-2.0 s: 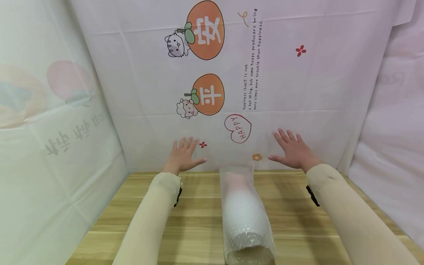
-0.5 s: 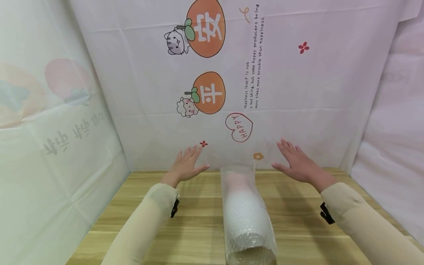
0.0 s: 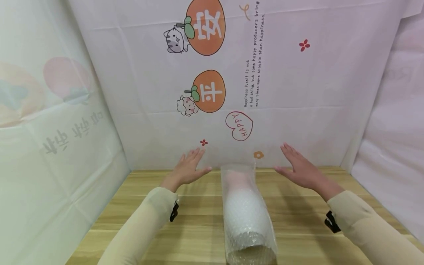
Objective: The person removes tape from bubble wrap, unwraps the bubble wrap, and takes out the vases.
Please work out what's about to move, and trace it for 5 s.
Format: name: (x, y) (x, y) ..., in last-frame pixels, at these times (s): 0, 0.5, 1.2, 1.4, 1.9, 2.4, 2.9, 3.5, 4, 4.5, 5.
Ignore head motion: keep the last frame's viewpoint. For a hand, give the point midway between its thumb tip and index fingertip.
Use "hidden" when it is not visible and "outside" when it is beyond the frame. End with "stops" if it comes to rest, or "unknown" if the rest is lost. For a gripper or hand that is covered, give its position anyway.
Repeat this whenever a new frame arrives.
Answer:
right hand: (283, 157) (284, 162) (280, 174) (280, 178) (277, 187) (277, 195) (272, 201) (268, 202) stops

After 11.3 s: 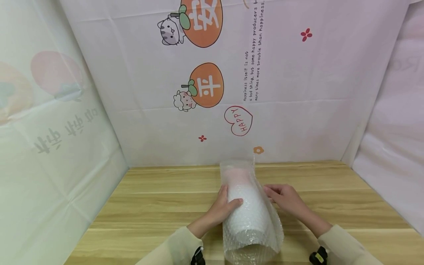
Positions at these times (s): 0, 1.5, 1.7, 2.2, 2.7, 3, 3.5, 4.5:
right hand: (268, 188) (267, 176) (267, 171) (264, 167) (261, 167) (259, 168) (258, 168) (260, 173)

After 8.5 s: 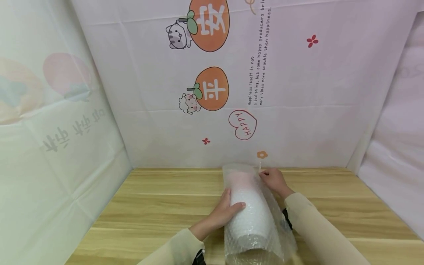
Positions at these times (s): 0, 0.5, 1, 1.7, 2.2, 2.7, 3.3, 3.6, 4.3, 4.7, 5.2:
right hand: (266, 177) (266, 178) (267, 179) (272, 184) (276, 186) (276, 189) (274, 192) (274, 194) stops

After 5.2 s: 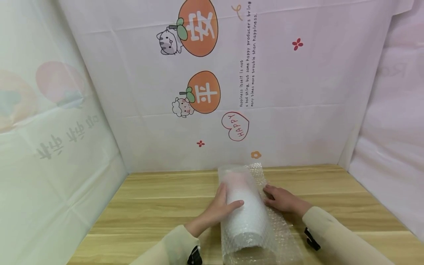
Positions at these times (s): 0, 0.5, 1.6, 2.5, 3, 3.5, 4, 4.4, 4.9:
clear bubble wrap sheet: (252, 215) (252, 215) (249, 215) (247, 215) (247, 215) (247, 215) (246, 216) (244, 216) (241, 216)
left hand: (237, 190) (251, 186) (251, 192) (244, 192) (253, 193) (253, 194) (249, 189) (242, 187) (233, 187)

